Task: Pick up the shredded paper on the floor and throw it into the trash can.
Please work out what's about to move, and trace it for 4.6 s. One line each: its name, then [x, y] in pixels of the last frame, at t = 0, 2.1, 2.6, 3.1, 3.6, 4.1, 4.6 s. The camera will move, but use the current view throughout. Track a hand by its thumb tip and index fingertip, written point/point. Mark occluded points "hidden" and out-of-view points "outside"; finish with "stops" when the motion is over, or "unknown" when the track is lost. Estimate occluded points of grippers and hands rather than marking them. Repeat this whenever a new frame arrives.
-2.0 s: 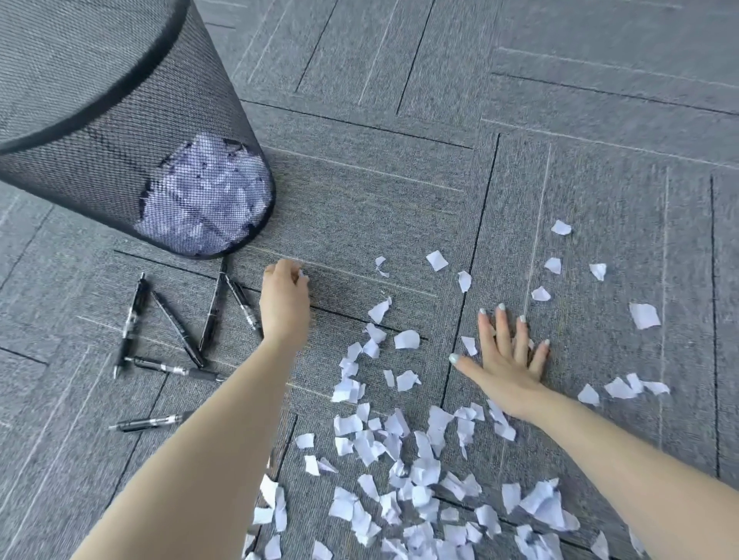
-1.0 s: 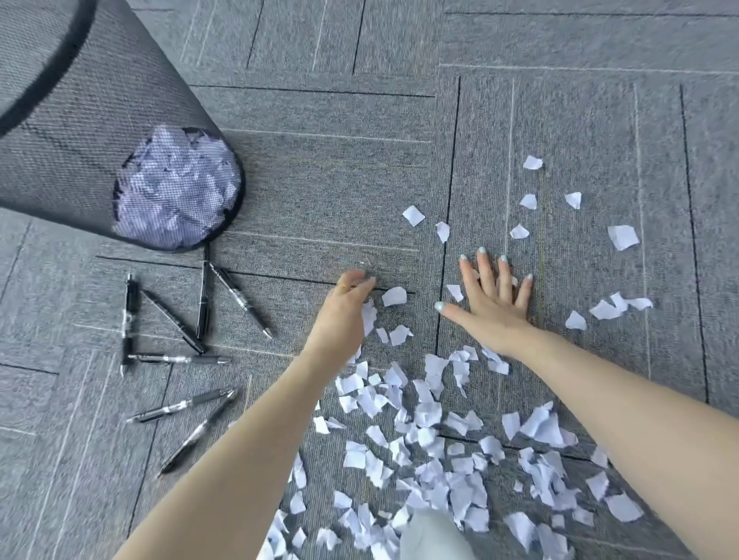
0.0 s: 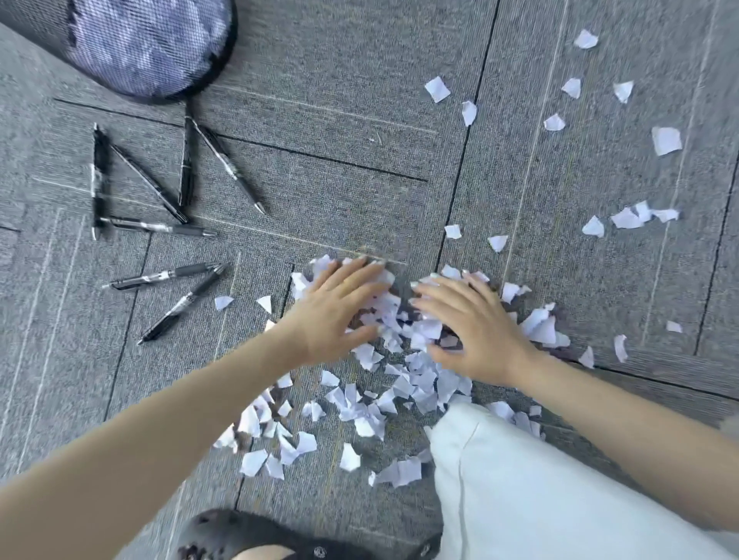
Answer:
small bunch of white paper scraps: [469, 112] [469, 112] [469, 112] [469, 112] [469, 112] [456, 108] [551, 115]

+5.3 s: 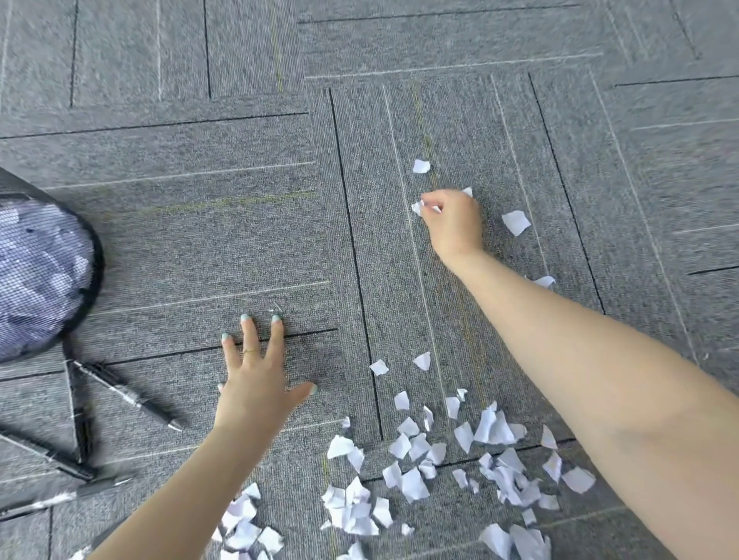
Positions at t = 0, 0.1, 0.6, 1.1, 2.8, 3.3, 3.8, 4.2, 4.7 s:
small bunch of white paper scraps: [420, 208] [420, 209] [416, 174] [458, 204] [177, 231] outside hidden hidden hidden
left hand: [316, 379]/[274, 309] [316, 380]/[274, 310] [315, 379]/[266, 312] [318, 380]/[273, 310] [303, 392]/[275, 331] unknown
right hand: [424, 202]/[422, 196] [423, 205]/[421, 208] [423, 171]/[417, 178] [463, 204]/[462, 205] [168, 241]/[146, 219] unknown

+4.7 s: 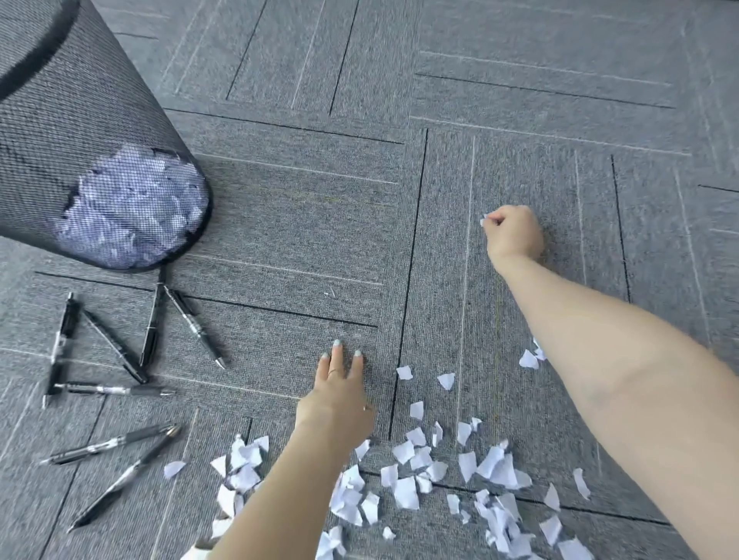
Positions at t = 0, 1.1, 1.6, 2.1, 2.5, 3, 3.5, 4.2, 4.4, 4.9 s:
handful of white paper scraps: [410, 468] [404, 466] [287, 505] [276, 532] [300, 522] [389, 473] [438, 475] [482, 486] [473, 520] [409, 484]
left hand: [365, 401]/[359, 341] [331, 385]/[327, 347] [250, 491]/[254, 467] [246, 534]/[228, 507] [242, 490]/[249, 468] [354, 452]/[354, 416] [396, 480]/[410, 459] [496, 472]/[514, 447] [457, 514]/[478, 506] [353, 460]/[363, 423]
right hand: [488, 218]/[486, 222] [410, 373]/[401, 356] [260, 445]/[245, 428] [243, 472]/[239, 465] [273, 441]/[266, 429] [418, 431]/[415, 417] [506, 470]/[490, 448] [554, 511]/[551, 492] [601, 556]/[610, 541] [528, 501]/[544, 480]

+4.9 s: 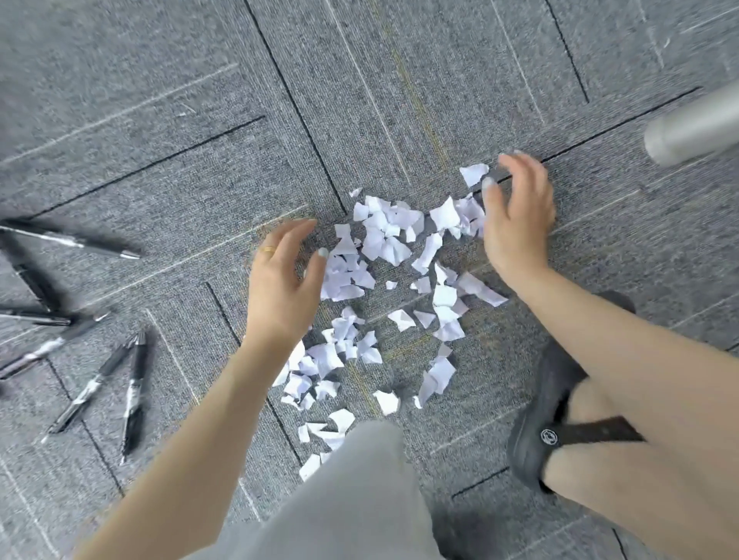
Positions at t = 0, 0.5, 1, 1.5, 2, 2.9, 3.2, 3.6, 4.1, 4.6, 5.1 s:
black mesh trash can: outside outside outside outside outside outside outside outside outside outside [74, 97]
handful of white paper scraps: [387, 242] [389, 254] [364, 299] [363, 298] [341, 291] hidden hidden hidden hidden hidden hidden
left hand: [320, 248]/[311, 216] [367, 189]/[369, 159] [317, 309]/[304, 263] [367, 323]/[345, 266] [305, 277]/[301, 290] unknown
right hand: [489, 178]/[496, 156] [413, 176]/[410, 151] [425, 265]/[430, 230] [363, 322]/[366, 264] [368, 281]/[380, 285] unknown

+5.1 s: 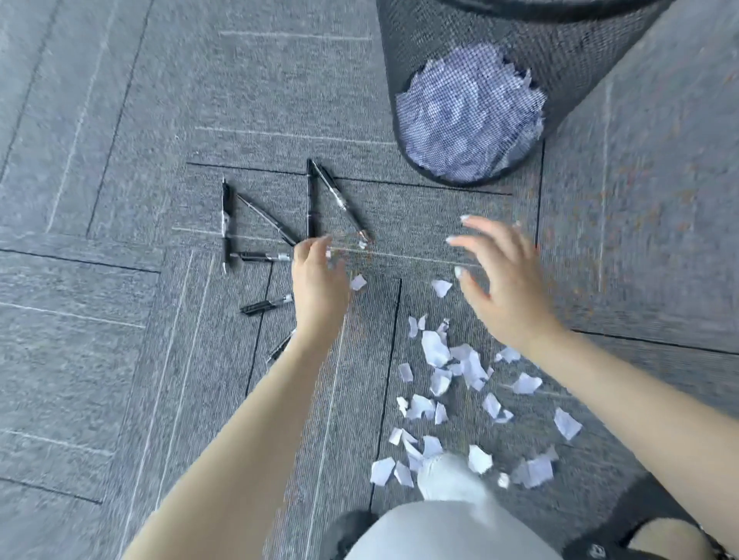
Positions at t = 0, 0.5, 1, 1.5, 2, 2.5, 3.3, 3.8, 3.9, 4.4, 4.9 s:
white paper scrap: [358, 282] [369, 286] [381, 290] [392, 293] [392, 293] [392, 293] [392, 293] [391, 294] [394, 295] [461, 158] hidden
black pen: [263, 256] [263, 256] [263, 256] [263, 256] [263, 256] [260, 263] [269, 252] [278, 238] [284, 243] stops
left hand: [338, 262]/[331, 238] [365, 252]/[358, 233] [368, 271]/[368, 278] [381, 281]/[368, 268] [327, 248]/[329, 243] [325, 261]/[312, 251] [342, 252]/[343, 256] [337, 252]/[332, 244] [337, 254]/[338, 253] [353, 209]/[355, 202] outside
right hand: [459, 267]/[452, 237] [434, 301]/[422, 279] [439, 299]/[436, 290] [443, 326]/[429, 320] [443, 338]/[428, 322] [444, 338]/[429, 322] [441, 334]/[427, 321] [389, 295]/[381, 280] [392, 295]/[386, 287] [465, 151]/[451, 143] outside

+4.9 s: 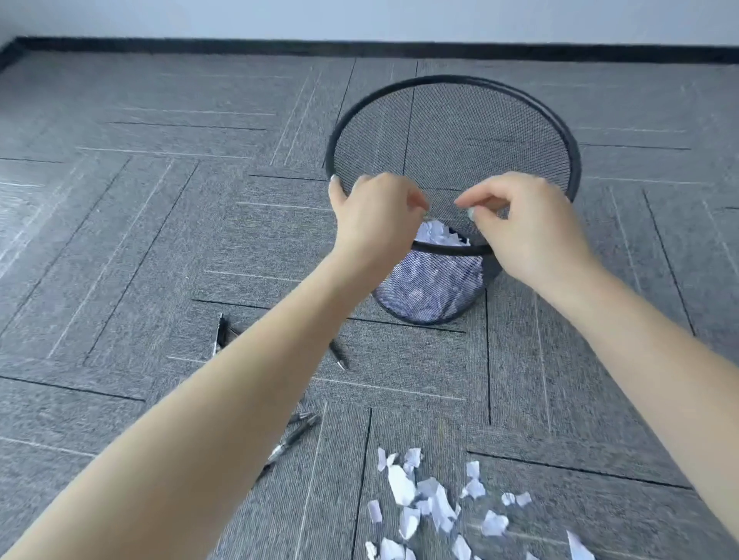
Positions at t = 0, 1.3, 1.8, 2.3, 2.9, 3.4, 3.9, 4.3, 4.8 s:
handful of white paper scraps: [425, 499] [445, 524] [424, 536] [404, 556] [437, 540] [429, 539] [418, 537] [421, 443] [481, 84]
left hand: [415, 196]/[426, 200] [406, 475]/[410, 450] [351, 447]/[367, 428] outside [395, 504]/[380, 468] outside/[376, 515] [420, 540]/[398, 524] [381, 486]/[378, 496] [387, 127]/[406, 138]
right hand: [473, 199]/[451, 196] [559, 553]/[572, 529] [460, 494]/[443, 471] [404, 495]/[378, 491] outside/[522, 537] outside/[448, 474] [417, 541]/[424, 531] [407, 450]/[426, 464] [474, 85]/[466, 105]

